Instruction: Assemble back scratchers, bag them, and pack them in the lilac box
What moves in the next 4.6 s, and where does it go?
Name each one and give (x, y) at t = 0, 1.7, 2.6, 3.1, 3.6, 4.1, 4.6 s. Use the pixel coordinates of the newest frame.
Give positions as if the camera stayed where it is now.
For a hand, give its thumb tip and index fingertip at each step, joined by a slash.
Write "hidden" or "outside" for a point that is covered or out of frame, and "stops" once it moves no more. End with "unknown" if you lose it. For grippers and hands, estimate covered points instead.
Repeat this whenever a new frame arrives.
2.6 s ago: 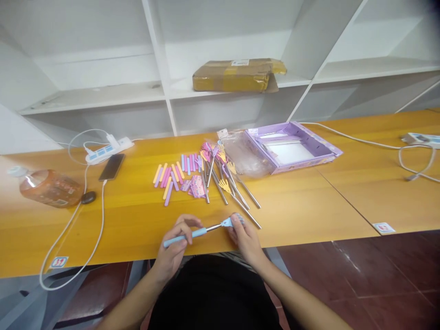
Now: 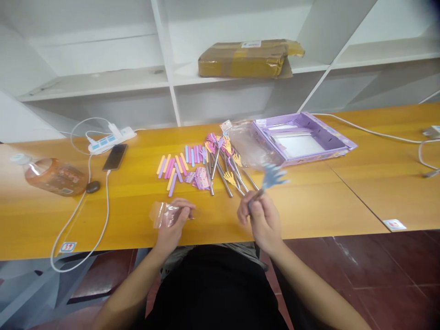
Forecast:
blue hand-shaped back scratcher: (256, 195) (223, 214) (195, 210) (189, 208) (190, 212) (188, 211) (188, 203)
clear plastic sleeve bag: (165, 214) (168, 208) (173, 206) (165, 202) (170, 203) (176, 202) (185, 201)
left hand: (190, 207)/(195, 209) (196, 207)/(192, 206) (190, 204)/(187, 205) (193, 205)/(192, 206) (196, 208)/(197, 212) (208, 219)/(208, 220) (215, 228)/(214, 227)
right hand: (248, 202)/(239, 204) (228, 215)/(224, 215) (223, 215)/(220, 221) (220, 216)/(217, 221) (221, 227)/(216, 229) (215, 235)/(217, 229) (211, 239)/(212, 226)

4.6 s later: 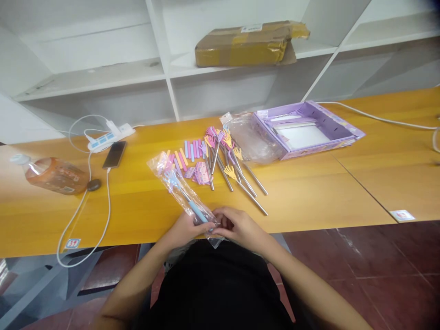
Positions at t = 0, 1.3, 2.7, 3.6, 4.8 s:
blue hand-shaped back scratcher: (188, 199) (196, 196) (197, 194) (201, 197) (211, 204)
clear plastic sleeve bag: (184, 196) (192, 188) (194, 186) (197, 188) (208, 195)
left hand: (214, 223)/(214, 222) (216, 233)/(211, 218) (211, 218)/(207, 232) (212, 223)/(204, 238) (214, 230)/(211, 242)
right hand: (211, 233)/(212, 221) (211, 224)/(215, 225) (212, 217)/(217, 221) (214, 224)/(221, 228) (218, 232)/(216, 244)

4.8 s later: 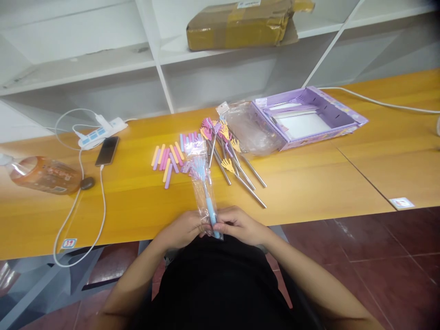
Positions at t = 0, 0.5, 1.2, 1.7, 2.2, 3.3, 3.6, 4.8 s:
blue hand-shaped back scratcher: (208, 199) (194, 229) (198, 235) (197, 235) (198, 235) (198, 236) (199, 235) (204, 232)
clear plastic sleeve bag: (204, 190) (191, 222) (196, 229) (196, 230) (197, 230) (197, 231) (199, 229) (202, 226)
small pink label card: hidden hidden hidden hidden hidden (204, 160) (202, 202) (205, 180)
right hand: (214, 228)/(214, 239) (202, 268)/(220, 263) (195, 166)/(196, 161) (192, 164)/(189, 162) (188, 167)/(189, 162) (203, 158)/(204, 164) (211, 201)/(211, 204) (214, 178)/(212, 178)

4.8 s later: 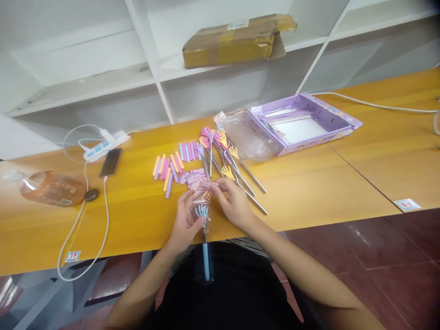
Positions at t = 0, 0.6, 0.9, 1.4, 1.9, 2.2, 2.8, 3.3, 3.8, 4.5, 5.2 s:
small pink label card: (204, 188) (205, 185) (204, 185) (204, 186) (205, 191) (202, 193) (202, 195) (204, 196) (204, 198) stops
left hand: (204, 216)/(193, 191) (203, 217)/(203, 197) (204, 220)/(205, 197) (205, 221)/(206, 196) (204, 221)/(204, 196) (203, 221)/(203, 195) (204, 221)/(202, 195) (206, 217)/(201, 194) (203, 214)/(201, 197) (200, 211)/(189, 196) (200, 211)/(201, 199)
right hand: (213, 186)/(211, 186) (213, 186)/(211, 185) (215, 185)/(207, 186) (215, 187)/(206, 182) (215, 191)/(202, 185) (213, 195)/(200, 189) (210, 201)/(197, 193) (211, 189)/(209, 192) (212, 189)/(209, 192) (208, 199)/(206, 201) (204, 200)/(209, 204)

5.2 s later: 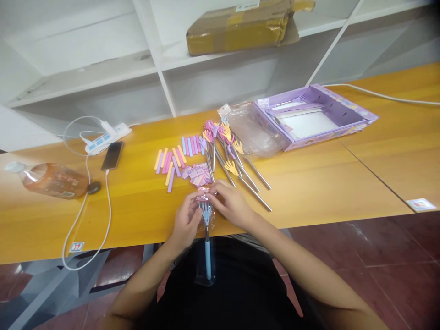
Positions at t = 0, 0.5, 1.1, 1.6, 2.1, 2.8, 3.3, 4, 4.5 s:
blue hand-shaped back scratcher: (208, 239) (205, 243) (205, 245) (203, 244) (201, 232) (195, 213) (272, 114) (292, 110) (276, 122)
clear plastic sleeve bag: (206, 236) (204, 241) (204, 241) (203, 239) (200, 230) (192, 208) (276, 88) (289, 99) (270, 118)
small pink label card: (203, 195) (202, 202) (201, 201) (200, 200) (207, 193) (169, 168) (289, 18) (283, 67) (247, 105)
left hand: (202, 206)/(204, 194) (203, 203)/(201, 203) (198, 200)/(200, 201) (194, 198)/(199, 200) (202, 208)/(201, 196) (189, 199)/(195, 199) (202, 209)/(214, 208) (206, 212)/(218, 212) (209, 214)/(220, 214)
right hand: (207, 195)/(212, 200) (202, 203)/(207, 205) (200, 204)/(205, 205) (201, 205)/(203, 203) (214, 196)/(209, 202) (197, 226)/(209, 226) (272, 134)/(269, 136) (293, 122)/(289, 118) (286, 128)/(287, 118)

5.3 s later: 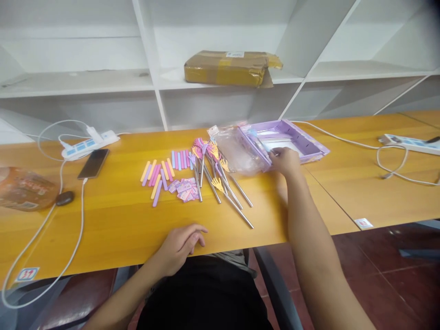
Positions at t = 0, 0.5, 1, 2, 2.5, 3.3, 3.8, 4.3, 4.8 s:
small pink label card: (243, 125) (254, 125) stops
yellow handle grip: (146, 171) (146, 171) (146, 171) (146, 171) (146, 171) (148, 203) (185, 226) (190, 230) (185, 232)
metal scratcher rod with yellow claw: (232, 203) (232, 203) (232, 203) (232, 203) (235, 203) (254, 207) (239, 220) (234, 216) (229, 221)
left hand: (198, 233)/(208, 234) (198, 234)/(208, 236) (199, 234)/(208, 238) (154, 199)/(160, 202) (140, 175)/(141, 170) (144, 207)/(145, 218) (182, 230)/(187, 232) (187, 233)/(191, 235) (183, 233)/(185, 238)
right hand: (270, 153)/(270, 153) (275, 152)/(273, 150) (268, 152)/(274, 161) (222, 186)/(234, 188) (221, 191)/(230, 192) (267, 181)/(261, 191) (270, 201)/(254, 214) (266, 201)/(249, 211) (261, 208)/(243, 216)

